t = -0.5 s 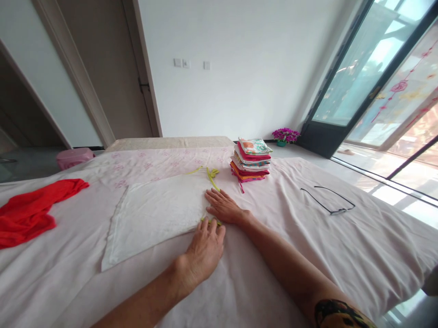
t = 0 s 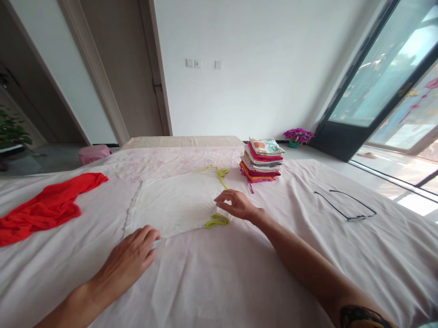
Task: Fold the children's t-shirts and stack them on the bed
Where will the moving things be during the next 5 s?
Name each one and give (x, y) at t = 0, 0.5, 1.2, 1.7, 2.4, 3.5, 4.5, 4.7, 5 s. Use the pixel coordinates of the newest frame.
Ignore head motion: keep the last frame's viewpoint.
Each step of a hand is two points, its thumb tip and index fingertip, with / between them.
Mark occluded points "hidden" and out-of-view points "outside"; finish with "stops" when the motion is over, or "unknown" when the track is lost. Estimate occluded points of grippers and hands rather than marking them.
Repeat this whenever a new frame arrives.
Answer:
white printed tank top with yellow-green trim: (178, 203) (177, 205) (179, 194) (181, 194) (183, 193) (185, 193) (185, 194) stops
left hand: (149, 249)/(159, 245) (127, 245)/(132, 244) (140, 198)/(139, 205) (143, 203)/(138, 203) (163, 212)/(168, 200) (159, 211)/(158, 198) (159, 211)/(158, 198) (155, 204)/(157, 198) (144, 185)/(148, 183)
right hand: (219, 205)/(215, 203) (227, 220)/(215, 218) (216, 187)/(214, 180) (216, 188)/(215, 183) (198, 209)/(195, 193) (219, 165)/(217, 163) (210, 169)/(213, 172) (209, 170)/(211, 170) (210, 170)/(208, 169)

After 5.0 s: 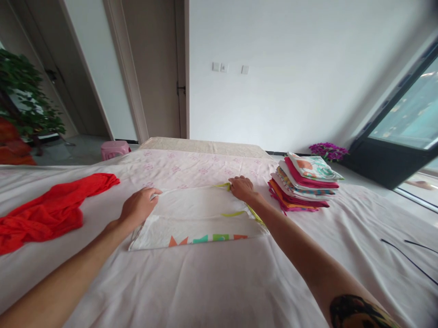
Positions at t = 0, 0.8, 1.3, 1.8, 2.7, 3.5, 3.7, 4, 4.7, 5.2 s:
left hand: (156, 197)/(160, 194) (154, 207)/(155, 204) (148, 214)/(153, 210) (145, 215)/(156, 213) (177, 219)/(177, 219) (169, 216)/(179, 210) (169, 215)/(174, 211) (166, 211)/(163, 213) (153, 205)/(143, 202) (155, 213)/(144, 215)
right hand: (233, 186)/(230, 184) (241, 200)/(234, 199) (246, 205)/(236, 206) (253, 210)/(240, 211) (234, 214)/(231, 214) (229, 212)/(224, 199) (226, 218)/(227, 201) (229, 215)/(231, 200) (231, 214)/(235, 199) (231, 214)/(235, 200)

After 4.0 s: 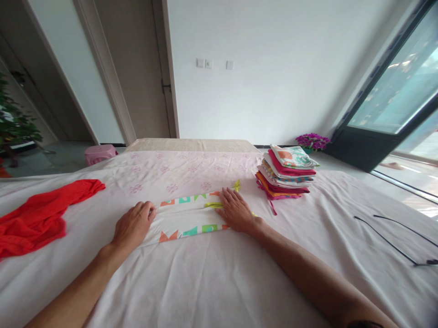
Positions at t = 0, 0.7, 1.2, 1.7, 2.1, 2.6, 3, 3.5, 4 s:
white printed tank top with yellow-green trim: (188, 217) (185, 216) (188, 216) (191, 216) (205, 213) (210, 213) (213, 213) (213, 214) (187, 219)
left hand: (155, 210)/(152, 213) (141, 206)/(131, 205) (144, 214)/(133, 217) (162, 201)/(157, 202) (198, 199)/(193, 200) unknown

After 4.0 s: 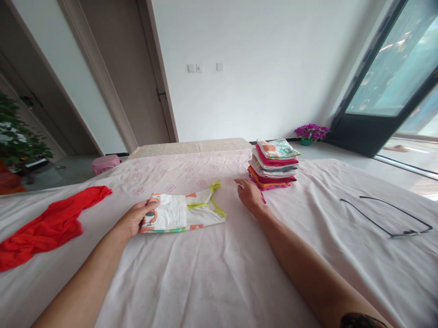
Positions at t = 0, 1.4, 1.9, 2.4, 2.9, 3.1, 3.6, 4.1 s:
white printed tank top with yellow-green trim: (183, 212) (199, 211) (199, 209) (197, 210) (194, 209) stops
left hand: (162, 204)/(161, 204) (197, 195)/(194, 189) (202, 213)/(196, 200) (201, 224)/(196, 205) (193, 253)/(199, 229) (188, 246)/(196, 231) stops
right hand: (240, 187)/(234, 182) (198, 197)/(200, 202) (202, 194)/(199, 183) (201, 204)/(199, 193) (207, 199)/(208, 204) (200, 203)/(204, 206) (196, 203)/(199, 205) (191, 205)/(197, 204)

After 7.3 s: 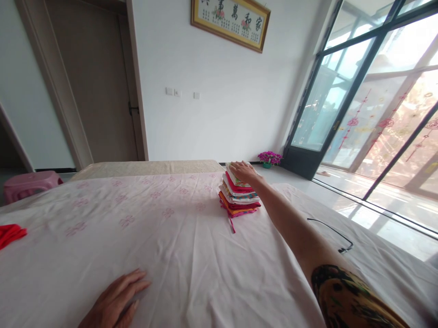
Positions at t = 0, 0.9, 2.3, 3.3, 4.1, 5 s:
red child's shirt: (10, 234) (10, 234) hidden (133, 259) (125, 264) (130, 267)
right hand: (232, 171)/(229, 169) (234, 165)/(232, 166) (176, 252)/(171, 240) (175, 250)/(169, 244) (184, 245)/(175, 238) (172, 258)/(163, 258)

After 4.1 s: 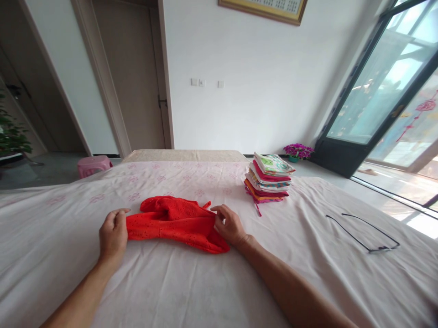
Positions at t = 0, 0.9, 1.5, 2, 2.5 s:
left hand: (123, 213)/(128, 210) (154, 219)/(153, 212) (170, 227)/(167, 221) (150, 214)/(149, 211) (132, 209)/(132, 205)
right hand: (219, 218)/(211, 212) (211, 226)/(203, 225) (197, 258)/(188, 258) (201, 235)/(196, 233) (219, 213)/(215, 213)

